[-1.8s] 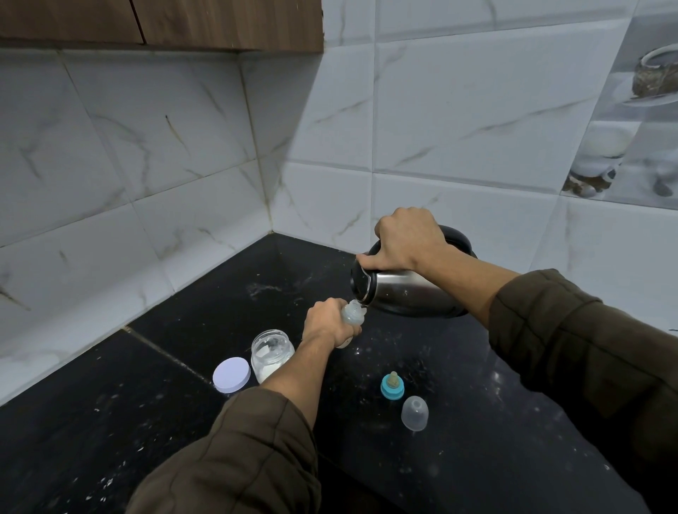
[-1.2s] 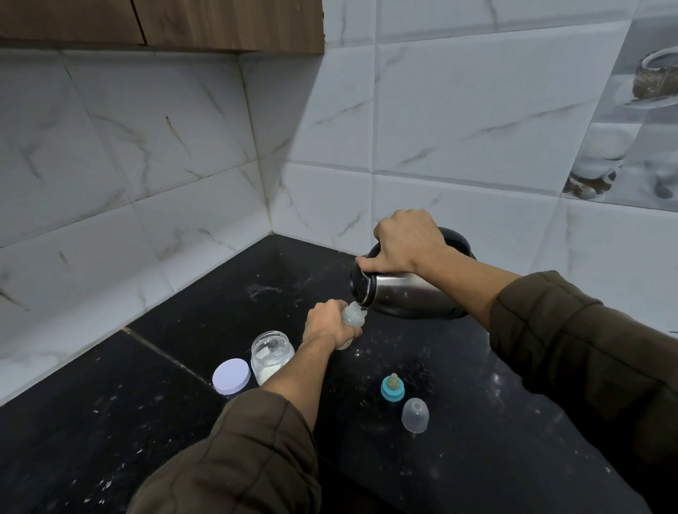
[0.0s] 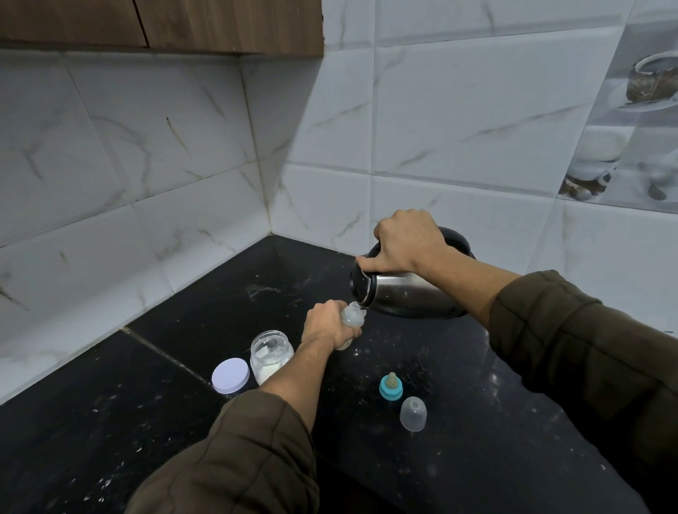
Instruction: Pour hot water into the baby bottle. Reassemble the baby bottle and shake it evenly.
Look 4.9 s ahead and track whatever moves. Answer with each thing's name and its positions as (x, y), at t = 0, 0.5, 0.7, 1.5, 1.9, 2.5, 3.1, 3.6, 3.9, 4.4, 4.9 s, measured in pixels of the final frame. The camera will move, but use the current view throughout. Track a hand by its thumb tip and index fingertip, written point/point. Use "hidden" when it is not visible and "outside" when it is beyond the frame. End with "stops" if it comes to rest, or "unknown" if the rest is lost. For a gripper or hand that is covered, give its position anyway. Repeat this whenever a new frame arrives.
stainless steel electric kettle: (414, 284) (415, 285) (415, 285) (416, 283) (417, 281) (425, 295) (418, 308) (415, 309) (410, 306) stops
translucent baby bottle: (351, 320) (352, 320) (352, 320) (352, 320) (353, 318) (359, 309) (355, 323) (359, 324) (358, 325) (340, 346) (338, 363)
left hand: (360, 333)/(348, 311) (360, 334)/(348, 312) (360, 333)/(348, 311) (361, 333)/(349, 310) (362, 330)/(349, 307) (372, 315)/(352, 296) (368, 328)/(349, 312) (371, 329)/(352, 312) (369, 329)/(349, 312) (354, 349)/(335, 336) (352, 366)/(332, 351)
right hand: (361, 256)/(397, 250) (361, 257)/(398, 250) (361, 256)/(398, 249) (362, 257)/(397, 250) (363, 254)/(398, 247) (417, 238)/(451, 257) (434, 261)/(450, 287) (447, 268)/(460, 289) (432, 262)/(441, 256) (375, 350)/(375, 351) (393, 392)/(380, 371)

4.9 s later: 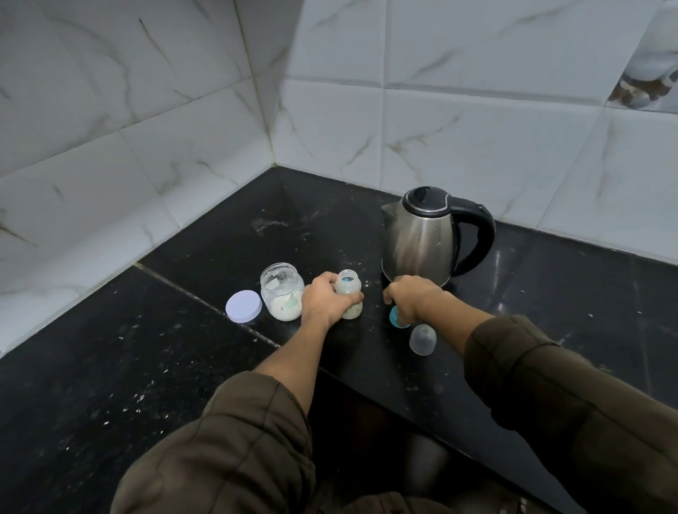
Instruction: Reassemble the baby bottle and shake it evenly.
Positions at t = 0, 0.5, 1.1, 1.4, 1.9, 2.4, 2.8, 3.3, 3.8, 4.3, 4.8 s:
teal bottle ring with nipple: (398, 316) (369, 269) (343, 278) (341, 281) (344, 283) (343, 284) (341, 281) stops
right hand: (403, 320)/(390, 301) (372, 282)/(368, 262) (349, 287)/(339, 270) (344, 291)/(340, 272) (327, 285)/(355, 268) (328, 280)/(361, 272) (337, 288)/(354, 274) (343, 291)/(347, 270) (344, 292)/(342, 274) (334, 286)/(346, 272) (339, 287)/(347, 270)

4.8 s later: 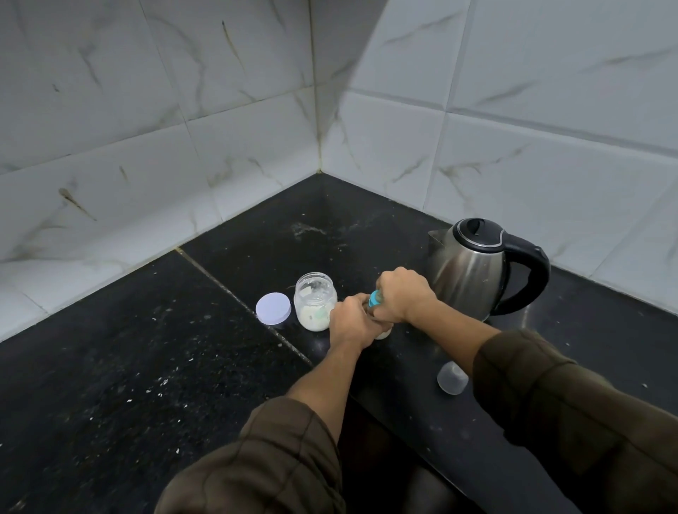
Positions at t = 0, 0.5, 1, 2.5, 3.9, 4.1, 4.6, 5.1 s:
translucent baby bottle: (380, 326) (383, 322) (383, 321) (384, 325) (396, 145) (371, 178) (367, 195) (378, 200)
teal bottle ring with nipple: (375, 300) (384, 299) (385, 300) (383, 306) (433, 117) (395, 133) (378, 144) (391, 150)
clear plastic bottle cap: (452, 378) (452, 378) (453, 380) (384, 295) (453, 107) (405, 118) (383, 125) (399, 129)
left hand: (390, 323)/(374, 305) (397, 322)/(377, 305) (402, 330)/(373, 299) (392, 324)/(376, 310) (334, 210)/(336, 228) (336, 212)/(333, 226) (340, 225)/(333, 225) (345, 229)/(340, 225)
right hand: (373, 308)/(383, 291) (388, 324)/(408, 305) (444, 379)/(457, 362) (373, 302)/(382, 283) (402, 127)/(453, 102) (377, 156)/(408, 115) (375, 172)/(386, 126) (385, 181)/(395, 128)

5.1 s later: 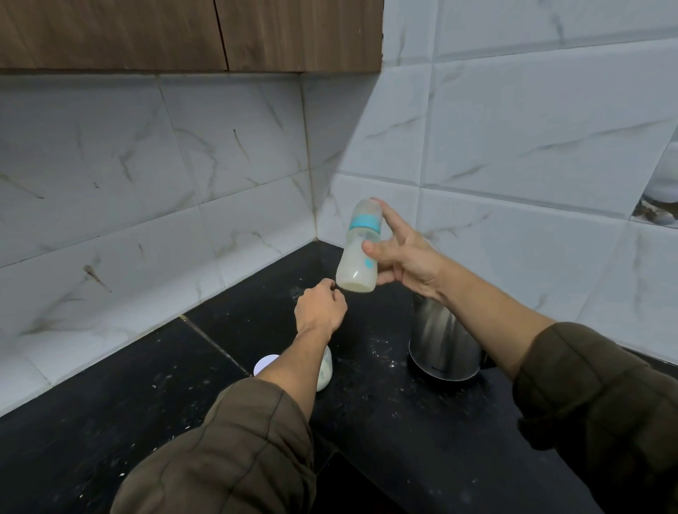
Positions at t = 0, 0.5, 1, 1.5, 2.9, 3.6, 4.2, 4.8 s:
translucent baby bottle: (358, 264) (356, 256) (372, 219) (375, 217) (350, 235) (365, 222) (354, 249) (370, 213)
teal bottle ring with nipple: (366, 224) (370, 216) (401, 200) (409, 203) (372, 201) (392, 206) (364, 209) (399, 187)
clear plastic bottle cap: (369, 209) (375, 202) (411, 194) (420, 199) (379, 193) (400, 201) (366, 197) (413, 177)
right hand: (361, 249)/(369, 206) (365, 232)/(384, 198) (379, 207)/(403, 193) (378, 207)/(402, 198) (359, 219)/(375, 195) (379, 204)/(378, 199) (364, 219)/(358, 203) (369, 209)/(412, 175)

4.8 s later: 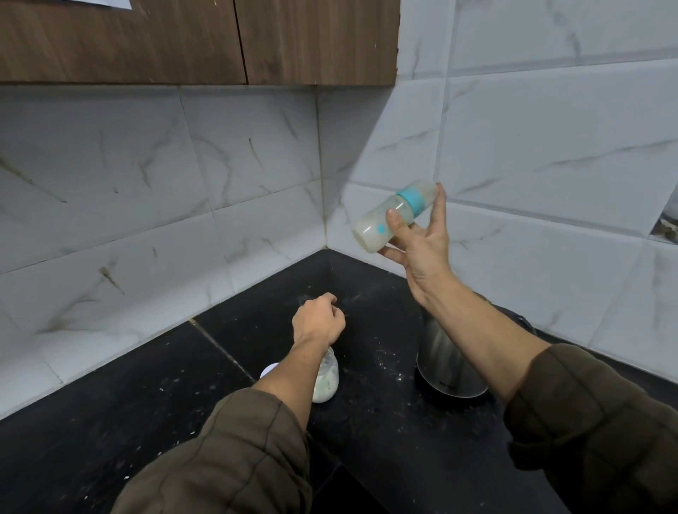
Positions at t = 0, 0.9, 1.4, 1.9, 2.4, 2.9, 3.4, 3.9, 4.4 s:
translucent baby bottle: (381, 226) (376, 228) (353, 248) (354, 265) (363, 256) (367, 244) (386, 209) stops
teal bottle ring with nipple: (411, 200) (406, 201) (372, 210) (366, 224) (376, 212) (384, 202) (420, 183) stops
clear plastic bottle cap: (426, 191) (420, 191) (381, 193) (373, 206) (381, 196) (390, 189) (436, 174) (443, 178) (438, 174)
right hand: (380, 222)/(425, 189) (371, 229)/(414, 186) (357, 239)/(391, 183) (356, 259)/(380, 196) (371, 235)/(380, 194) (385, 213)/(385, 191) (389, 203)/(439, 170) (393, 207)/(441, 176) (394, 201)/(445, 172)

